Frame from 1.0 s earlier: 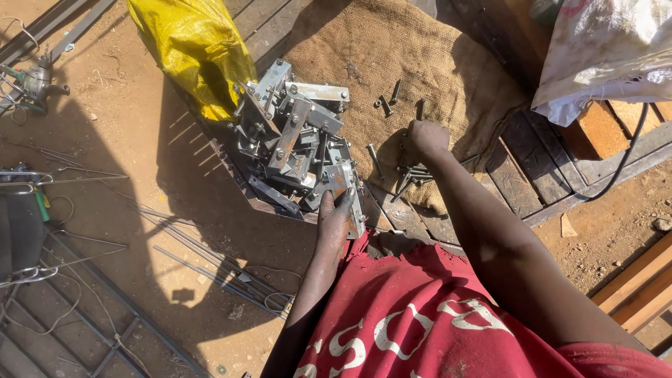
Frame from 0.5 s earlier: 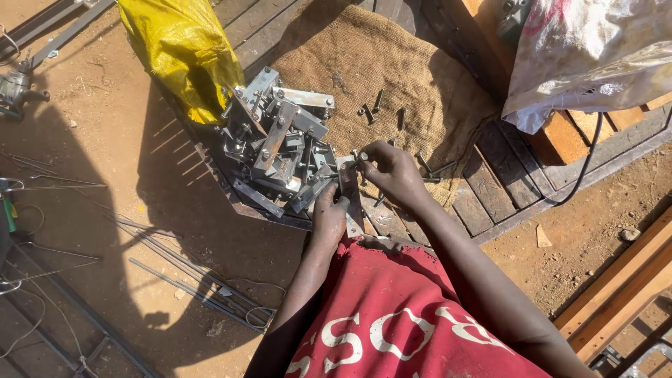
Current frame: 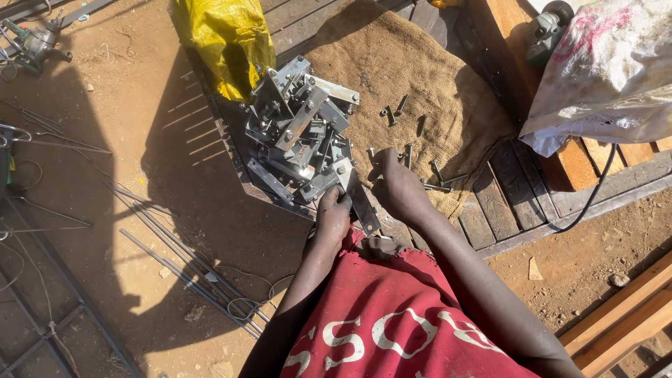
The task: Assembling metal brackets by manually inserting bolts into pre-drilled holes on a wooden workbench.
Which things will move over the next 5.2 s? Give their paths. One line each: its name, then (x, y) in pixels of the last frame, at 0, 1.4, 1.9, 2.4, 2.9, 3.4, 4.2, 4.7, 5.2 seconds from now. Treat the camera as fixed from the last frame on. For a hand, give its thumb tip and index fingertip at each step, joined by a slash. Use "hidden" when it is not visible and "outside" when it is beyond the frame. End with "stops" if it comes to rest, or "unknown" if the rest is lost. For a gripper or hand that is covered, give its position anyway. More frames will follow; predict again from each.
steel bracket with bolts: (357, 197) (355, 167) (347, 156) (353, 163) (349, 190) (353, 202) (352, 203) (353, 208) (353, 217)
small metal nut: (382, 113) (382, 113) (384, 122) (387, 135) (357, 149) (361, 158) (362, 159) (362, 161) hidden
left hand: (350, 191)/(351, 196) (346, 161)/(337, 160) (333, 131)/(330, 155) (335, 132)/(336, 129) (332, 154)/(341, 144) (336, 161)/(348, 156) (330, 162)/(339, 155) (333, 172)/(340, 164) (331, 184)/(340, 179)
right hand: (379, 185)/(377, 162) (393, 121)/(396, 118) (378, 113)/(381, 108) (391, 132)/(391, 129) (360, 155)/(366, 151) (362, 165)/(361, 152) (361, 163)/(361, 156) (365, 168)/(359, 144) (386, 154)/(377, 135)

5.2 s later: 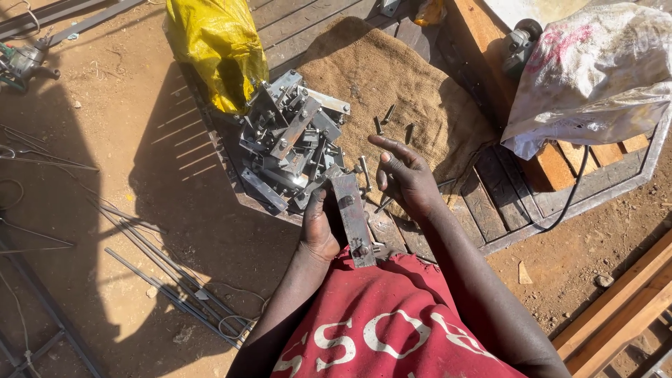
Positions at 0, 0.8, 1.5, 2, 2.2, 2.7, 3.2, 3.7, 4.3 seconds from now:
steel bracket with bolts: (353, 218) (353, 219) (354, 221) (356, 222) (357, 224) (347, 211) (338, 194) (355, 190) (338, 186)
left hand: (330, 186)/(339, 182) (324, 186)/(346, 187) (337, 188)/(350, 188) (337, 188)/(352, 185) (339, 192)/(353, 189) (328, 178)/(338, 176) (305, 172)/(325, 178) (366, 200)/(350, 164) (324, 174)/(328, 181)
right hand: (383, 156)/(373, 139) (383, 154)/(375, 132) (363, 174)/(364, 174) (361, 177)/(358, 166) (364, 181)/(366, 148) (379, 167)/(376, 188) (362, 222)/(365, 219) (372, 182)/(370, 186) (394, 147)/(396, 147)

